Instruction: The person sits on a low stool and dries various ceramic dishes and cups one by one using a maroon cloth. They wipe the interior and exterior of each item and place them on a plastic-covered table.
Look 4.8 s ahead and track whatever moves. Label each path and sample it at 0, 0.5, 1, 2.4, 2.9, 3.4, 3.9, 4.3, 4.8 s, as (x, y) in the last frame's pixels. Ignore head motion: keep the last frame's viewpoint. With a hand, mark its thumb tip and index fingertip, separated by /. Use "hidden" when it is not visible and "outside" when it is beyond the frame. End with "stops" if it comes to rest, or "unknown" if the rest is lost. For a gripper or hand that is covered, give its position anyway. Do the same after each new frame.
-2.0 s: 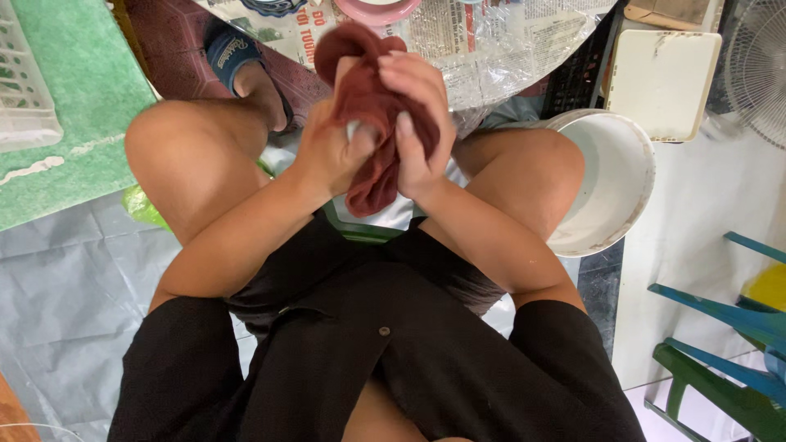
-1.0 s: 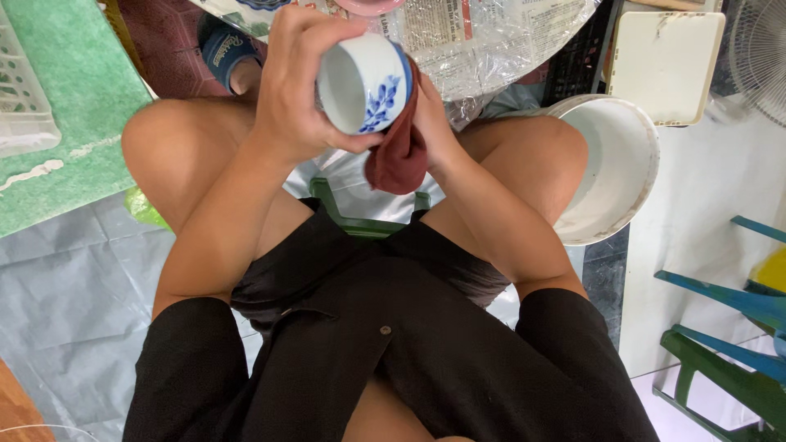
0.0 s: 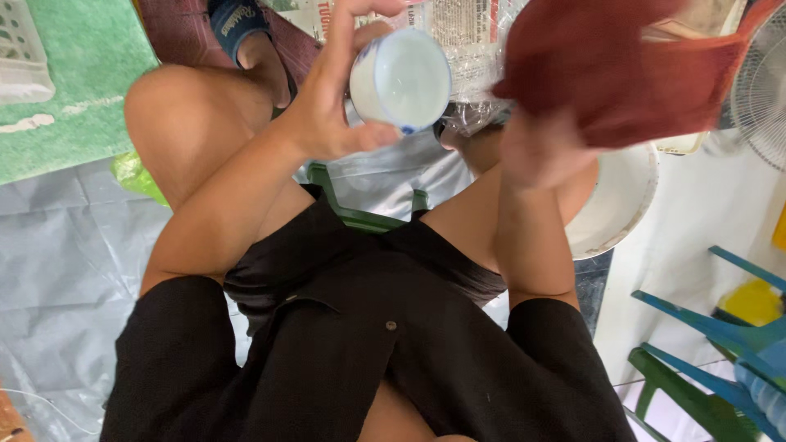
maroon cloth: (608, 74) (415, 114) (448, 78) (550, 46) (484, 65) (466, 72) (437, 73) (367, 110) (371, 85)
white teacup with blue flowers: (400, 81) (385, 71) (395, 100) (322, 25) (327, 45) (367, 134) (282, 55) (276, 41) (222, 13)
left hand: (394, 132)/outside (412, 88)/(397, 57) (412, 134)/(405, 53) (248, 40)/outside (240, 9)/outside (308, 145)/(404, 100) (170, 33)/(343, 67) (172, 13)/(338, 52) (157, 0)/outside
right hand: (512, 101)/(522, 38) (437, 129)/(416, 105) (425, 109)/(416, 101) (658, 58)/outside (506, 78)/(510, 40) (450, 79)/(468, 22) (470, 71)/(485, 18) (483, 90)/(478, 73) (390, 129)/(450, 43)

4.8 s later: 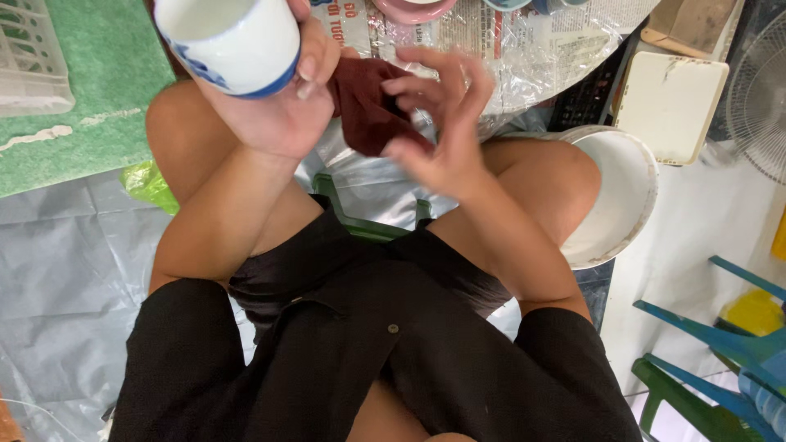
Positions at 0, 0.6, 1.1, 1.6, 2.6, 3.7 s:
maroon cloth: (371, 104) (370, 89) (451, 87) (464, 97) (475, 137) (466, 115)
white teacup with blue flowers: (231, 39) (248, 60) (271, 85) (382, 73) (401, 91) (434, 102)
left hand: (171, 28)/(285, 22) (201, 67)/(317, 52) (211, 51)/(331, 97) (373, 122)/(378, 17) (371, 53)/(423, 77) (455, 139)/(424, 55)
right hand: (389, 146)/(446, 65) (327, 159)/(357, 92) (397, 102)/(445, 54) (412, 182)/(418, 117) (418, 161)/(427, 130) (468, 75)/(454, 37)

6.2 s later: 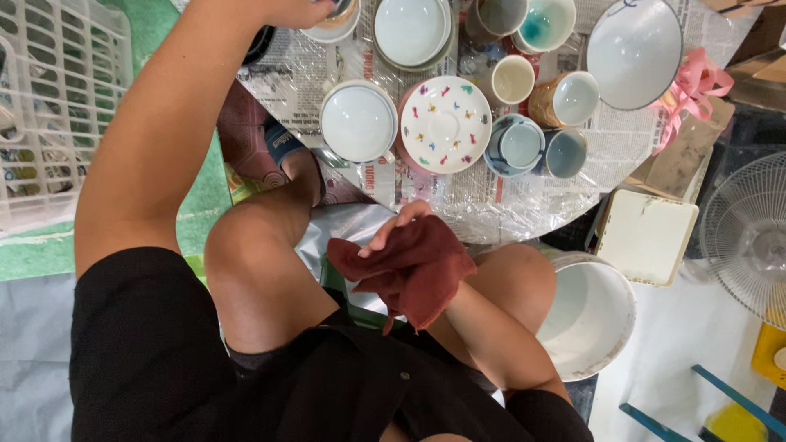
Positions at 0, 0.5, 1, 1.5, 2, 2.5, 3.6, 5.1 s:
maroon cloth: (408, 268) (410, 261) (544, 400) outside (612, 377) (521, 325) (478, 295) (472, 285)
small rectangular blue and white dish: hidden hidden (591, 253) (564, 300) (660, 352) (486, 315) (471, 280) (442, 312)
right hand: (408, 260)/(399, 223) (410, 226)/(403, 213) (594, 396)/(573, 374) outside (640, 399)/(651, 379) (520, 353)/(522, 315) (480, 289)/(495, 284) (450, 311)/(463, 313)

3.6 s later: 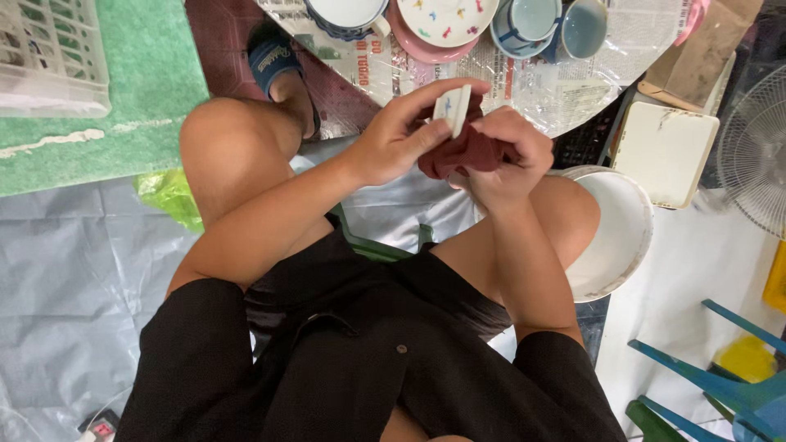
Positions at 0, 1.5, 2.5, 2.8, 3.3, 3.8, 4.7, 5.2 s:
maroon cloth: (464, 147) (452, 119) (458, 114) (589, 113) (448, 103) (460, 140) (465, 97) (484, 123)
small rectangular blue and white dish: (451, 112) (416, 146) (433, 96) (436, 92) (434, 104) (432, 116) (434, 74) (446, 113)
left hand: (445, 125)/(473, 83) (415, 171)/(426, 103) (425, 139)/(434, 35) (438, 138)/(440, 50) (443, 130)/(439, 88) (427, 139)/(457, 91) (446, 127)/(445, 68) (444, 127)/(456, 83)
right hand: (467, 141)/(483, 128) (429, 156)/(442, 149) (458, 140)/(474, 146) (483, 154)/(505, 129) (446, 129)/(451, 126) (428, 152)/(447, 145) (443, 120)/(454, 102) (447, 130)/(478, 143)

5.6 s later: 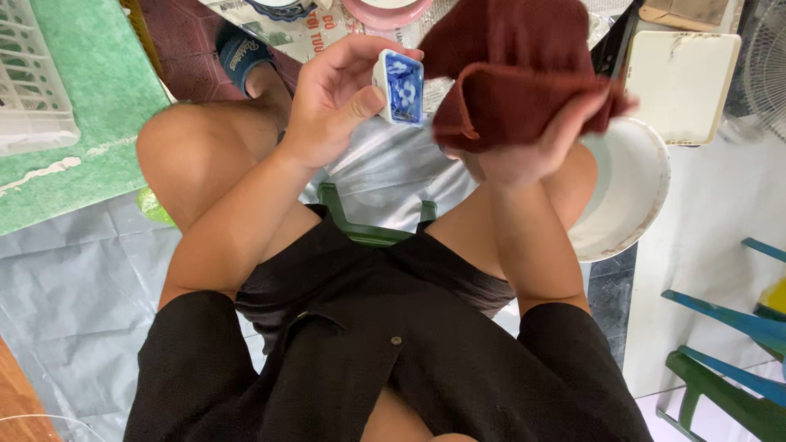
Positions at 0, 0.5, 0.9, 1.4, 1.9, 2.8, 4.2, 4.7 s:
maroon cloth: (516, 76) (390, 114) (389, 110) (366, 106) (380, 91) (387, 98) (390, 61) (371, 91)
small rectangular blue and white dish: (399, 88) hidden hidden hidden (358, 128) hidden hidden hidden
left hand: (378, 101)/(394, 56) (383, 103)/(398, 82) (398, 143)/(408, 99) (395, 149)/(406, 102) (397, 128)/(401, 95) (385, 131)/(387, 87) (362, 87)/(387, 59) (392, 105)/(389, 70)
right hand: (585, 98)/(528, 49) (396, 167)/(404, 59) (430, 125)/(404, 64) (417, 111)/(402, 92) (422, 100)/(408, 82) (408, 109)/(393, 87) (398, 127)/(411, 80) (393, 119)/(402, 125)

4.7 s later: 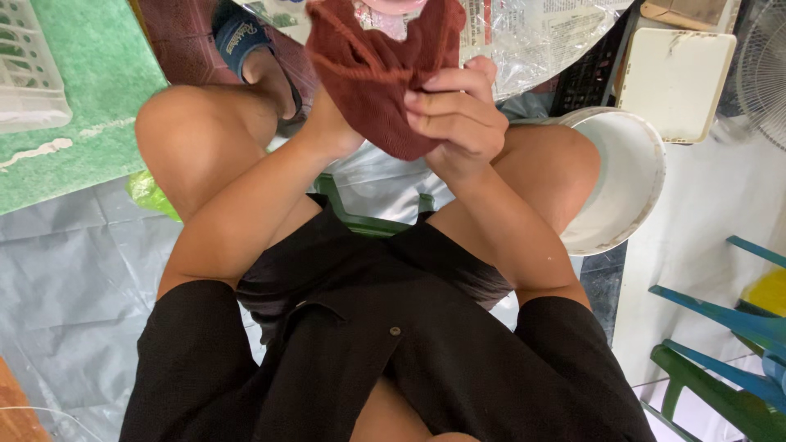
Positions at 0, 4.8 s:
maroon cloth: (381, 80) (487, 258)
left hand: (398, 95)/(397, 59) (568, 119)/(572, 91)
right hand: (402, 110)/(412, 117) (483, 226)/(463, 227)

